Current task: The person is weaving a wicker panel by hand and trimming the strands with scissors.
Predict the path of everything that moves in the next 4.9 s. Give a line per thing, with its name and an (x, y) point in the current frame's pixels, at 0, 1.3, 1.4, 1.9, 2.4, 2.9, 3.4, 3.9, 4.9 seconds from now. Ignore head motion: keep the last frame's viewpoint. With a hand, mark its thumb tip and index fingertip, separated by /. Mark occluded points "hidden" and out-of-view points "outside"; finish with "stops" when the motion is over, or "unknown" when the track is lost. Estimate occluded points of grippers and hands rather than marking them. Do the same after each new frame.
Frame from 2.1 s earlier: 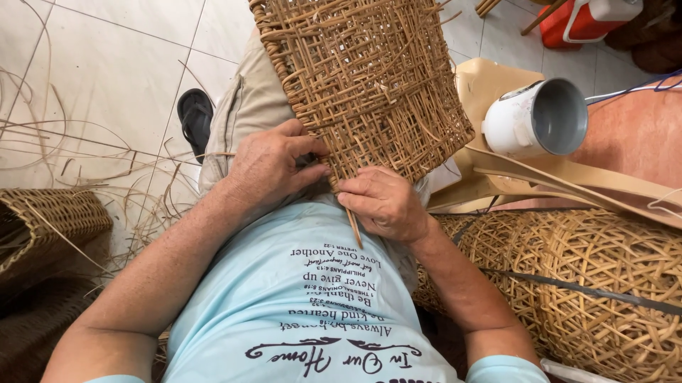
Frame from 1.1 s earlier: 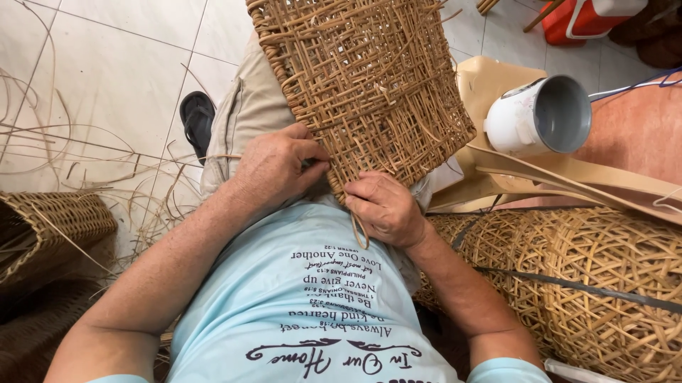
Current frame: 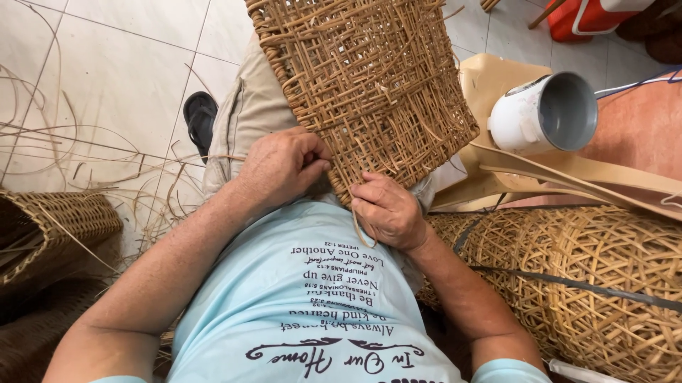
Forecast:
thin wicker strand: (363, 235) (318, 147) (308, 131) (309, 100) (309, 109) (306, 113) (301, 100) (312, 107) (335, 150)
left hand: (327, 167)/(324, 159) (294, 114)/(286, 110) (269, 75)/(263, 81) (267, 34)/(264, 39) (298, 68)/(300, 67) (288, 62)/(290, 64) (296, 86)/(300, 78) (309, 82)/(312, 78) (307, 150)/(311, 142)
right hand: (348, 205)/(349, 206) (344, 182)/(338, 182) (347, 183)/(341, 178) (363, 163)/(350, 155) (354, 158)/(337, 147) (346, 166)/(330, 154) (327, 130)/(320, 120) (321, 137)/(312, 119) (356, 139)/(354, 141)

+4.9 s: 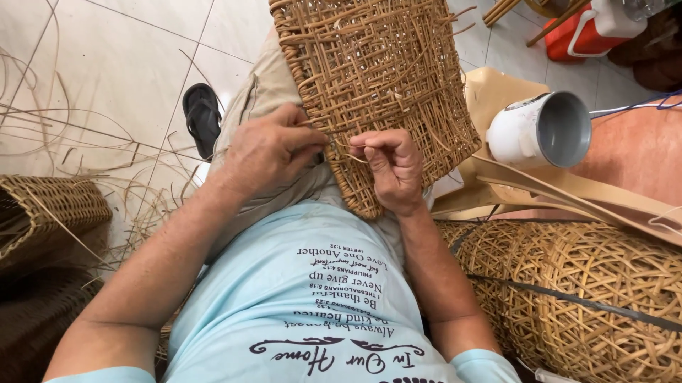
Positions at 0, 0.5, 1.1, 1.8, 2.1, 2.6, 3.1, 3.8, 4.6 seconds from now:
thin wicker strand: (347, 153) (349, 160) (354, 158) (340, 133) (340, 129) (339, 132) (336, 144) (341, 157) (340, 170)
left hand: (318, 151)/(324, 144) (328, 159)/(328, 149) (319, 149)/(328, 140) (321, 145)/(323, 130) (322, 144)/(324, 130) (323, 143)/(324, 129) (322, 144)/(310, 134) (322, 148)/(313, 139) (322, 145)/(324, 131)
right hand: (370, 143)/(368, 145) (358, 147)/(362, 147) (363, 146)/(368, 150) (356, 125)/(360, 128) (349, 118)/(351, 122) (348, 117)/(346, 120) (349, 145)/(345, 150) (344, 154)/(341, 161) (334, 154)/(342, 165)

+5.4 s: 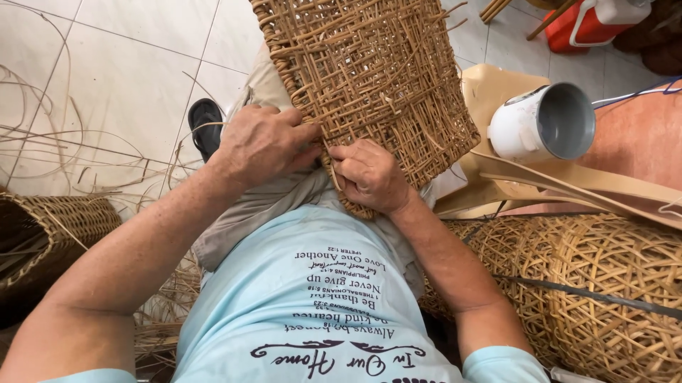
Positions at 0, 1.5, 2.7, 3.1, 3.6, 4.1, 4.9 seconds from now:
left hand: (318, 152)/(307, 137) (318, 140)/(314, 137) stops
right hand: (332, 164)/(337, 171) (335, 164)/(340, 171) (331, 149)/(340, 157) (333, 149)/(343, 159) (329, 144)/(339, 151) (326, 148)/(336, 159) (332, 153)/(343, 168)

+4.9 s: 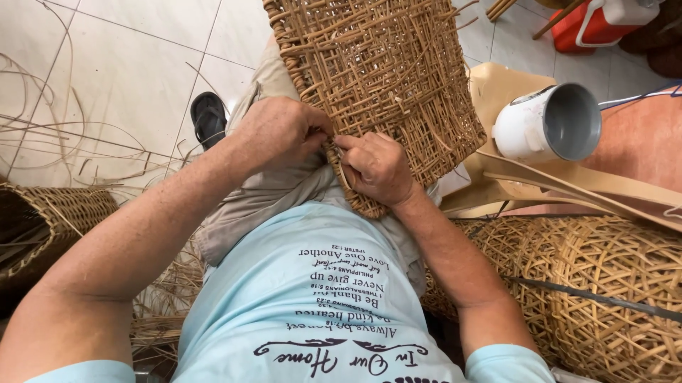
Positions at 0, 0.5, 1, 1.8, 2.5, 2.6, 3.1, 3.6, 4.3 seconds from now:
thin wicker strand: (342, 165) (342, 172) (349, 174) (350, 171) (359, 158) (357, 157) (344, 168) (340, 170) (341, 178)
left hand: (326, 139)/(326, 134) (321, 142)/(324, 134) (317, 136)/(318, 125) (318, 134)/(323, 128) (321, 136)/(324, 127) (320, 137)/(323, 128) (321, 135)/(322, 127) (321, 136)/(324, 127) (321, 137)/(311, 138)
right hand: (340, 152)/(350, 167) (338, 148)/(337, 157) (341, 153)/(338, 155) (337, 151)/(335, 152) (343, 137)/(342, 139) (343, 136)/(342, 138) (339, 151)/(337, 154) (342, 156)/(334, 155) (340, 156)/(340, 158)

